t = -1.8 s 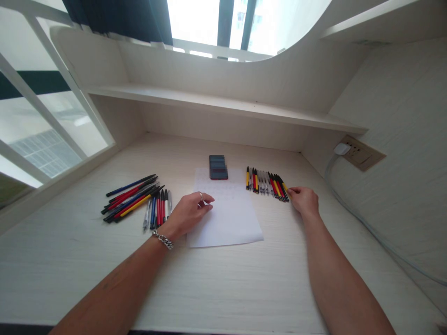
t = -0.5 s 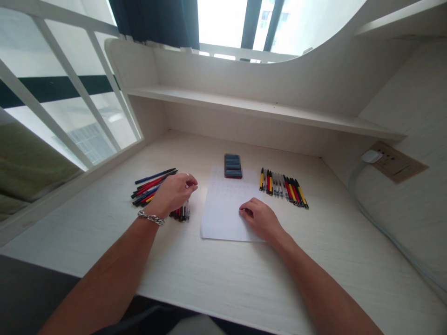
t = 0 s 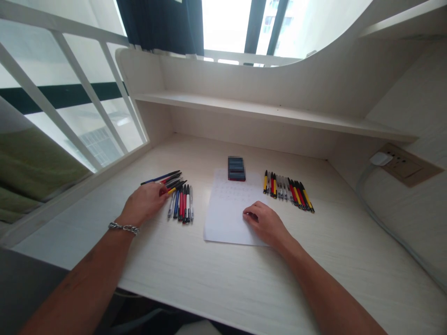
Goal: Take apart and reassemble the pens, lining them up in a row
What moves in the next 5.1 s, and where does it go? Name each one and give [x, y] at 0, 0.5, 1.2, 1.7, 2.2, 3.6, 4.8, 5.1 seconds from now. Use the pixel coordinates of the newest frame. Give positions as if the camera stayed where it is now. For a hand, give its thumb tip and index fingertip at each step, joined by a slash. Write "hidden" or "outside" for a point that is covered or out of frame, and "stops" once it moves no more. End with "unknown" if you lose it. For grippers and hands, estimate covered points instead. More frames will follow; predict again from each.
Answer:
yellow pen (barrel with black clicker): [170, 192] [192, 188] [237, 203] [233, 203] [231, 203] [237, 202] stops
left hand: [171, 193]/[167, 195] [190, 190]/[188, 192] [232, 203]/[232, 203] [224, 204]/[226, 199] [224, 206]/[226, 200] [231, 206]/[233, 202] [237, 205]/[235, 207] [235, 206]/[237, 206]
right hand: [248, 214]/[244, 215] [248, 214]/[244, 215] [256, 206]/[252, 207] [260, 204]/[256, 204] [259, 204]/[256, 204] [250, 206]/[247, 205] [251, 201]/[248, 202] [247, 205]/[247, 201]

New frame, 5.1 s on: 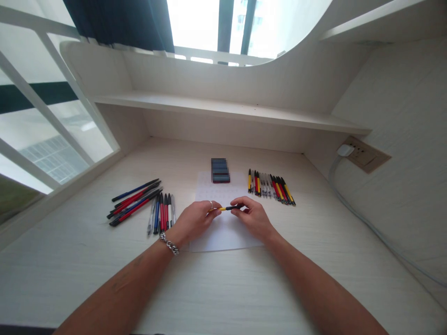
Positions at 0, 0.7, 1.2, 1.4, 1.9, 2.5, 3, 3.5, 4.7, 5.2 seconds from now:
yellow pen (barrel with black clicker): [222, 209] [223, 209] [222, 209] [221, 211] [217, 208] [208, 202] [206, 203] [207, 204] [207, 206] [205, 201]
black pen grip tip: hidden hidden hidden hidden [241, 205] [240, 203] [225, 196] stops
thin ink refill: hidden hidden hidden hidden [225, 208] [219, 200] [213, 201] [216, 201] [218, 203] [222, 206]
left hand: [221, 211]/[223, 210] [219, 211]/[224, 209] [218, 213]/[227, 204] [217, 214]/[229, 205] [214, 211]/[222, 209] [207, 205]/[214, 203] [208, 204]/[213, 204] [209, 206]/[213, 205] [209, 206]/[214, 205] [207, 202]/[209, 199]
right hand: [232, 208]/[232, 204] [235, 209]/[232, 208] [235, 212]/[233, 206] [236, 209]/[232, 209] [241, 209]/[239, 205] [244, 205]/[241, 202] [229, 197]/[227, 195] [228, 201]/[222, 198] [230, 200]/[224, 198] [239, 198]/[236, 200]

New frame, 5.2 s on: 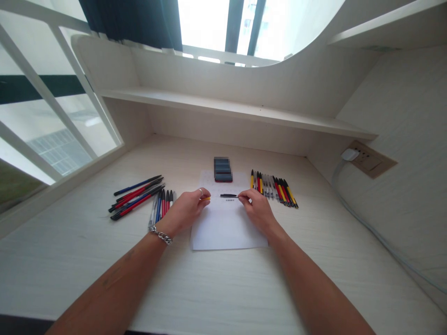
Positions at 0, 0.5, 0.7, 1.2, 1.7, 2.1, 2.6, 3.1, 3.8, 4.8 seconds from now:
yellow pen (barrel with black clicker): [207, 199] [208, 200] [213, 203] [210, 203] [211, 201] [223, 204] [227, 206] [225, 204] [230, 215] [221, 198]
left hand: [209, 200]/[211, 197] [212, 200]/[215, 197] [214, 204]/[218, 199] [213, 202]/[214, 202] [212, 203]/[210, 205] [224, 207]/[222, 208] [227, 208]/[229, 207] [220, 209]/[224, 205] [219, 209]/[220, 207] [222, 204]/[222, 203]
right hand: [242, 198]/[238, 199] [240, 201]/[236, 201] [232, 201]/[226, 201] [238, 203]/[233, 202] [236, 203]/[234, 204] [237, 200]/[234, 200] [239, 197]/[235, 196] [236, 203]/[234, 202] [246, 210]/[241, 210] [233, 210]/[230, 208]

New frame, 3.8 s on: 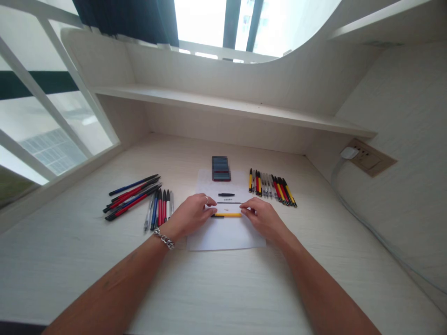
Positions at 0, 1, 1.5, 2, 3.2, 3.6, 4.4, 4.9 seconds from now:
yellow pen (barrel with black clicker): [228, 215] [218, 197] [223, 206] [224, 208] [212, 191] [214, 194] [216, 199] [213, 196]
thin ink refill: [228, 203] [228, 203] hidden hidden [237, 191] [237, 196] [231, 194] [225, 193]
left hand: [216, 209]/[217, 207] [219, 204]/[219, 203] [220, 210]/[225, 209] [222, 212]/[227, 211] [212, 197]/[214, 196] [212, 200]/[216, 197] [213, 203]/[217, 201] [209, 201]/[213, 199]
right hand: [244, 210]/[239, 209] [230, 209]/[228, 207] [238, 204]/[234, 202] [234, 207]/[231, 205] [249, 196]/[245, 196] [249, 198]/[243, 198] [246, 192]/[241, 193] [230, 199]/[229, 200]

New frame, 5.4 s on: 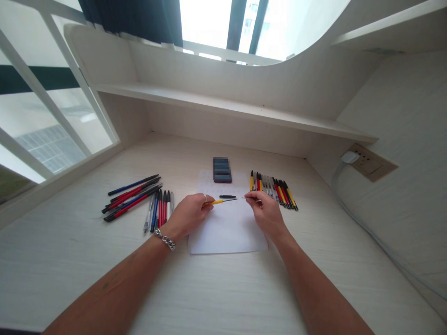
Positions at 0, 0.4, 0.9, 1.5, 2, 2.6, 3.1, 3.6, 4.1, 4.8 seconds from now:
black pen grip tip: [227, 196] [227, 196] [227, 196] [227, 196] [227, 196] [228, 196] [245, 194] [245, 199] [238, 203] hidden
right hand: [250, 199]/[245, 198] [249, 201]/[244, 201] [250, 200]/[246, 200] [251, 200]/[246, 200] [246, 203]/[241, 204] [237, 199]/[233, 196] [249, 197]/[246, 194] [252, 200]/[247, 198] [244, 205]/[238, 204] [239, 207]/[235, 207]

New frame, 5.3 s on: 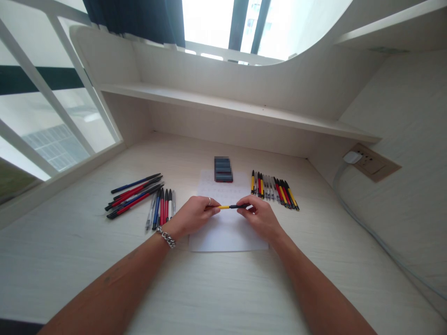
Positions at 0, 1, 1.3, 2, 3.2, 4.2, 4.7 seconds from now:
yellow pen (barrel with black clicker): [223, 207] [224, 209] [225, 209] [227, 204] [285, 193] [263, 196] [262, 199]
left hand: [218, 210]/[223, 210] [220, 212]/[224, 210] [221, 211]/[224, 210] [221, 206]/[223, 202] [216, 213]/[220, 209] [220, 217]/[224, 214] [221, 220]/[226, 216]
right hand: [238, 209]/[237, 205] [238, 208]/[235, 209] [237, 210]/[235, 206] [244, 205]/[241, 201] [296, 182]/[279, 189] [270, 184]/[257, 195] [247, 198]/[246, 199]

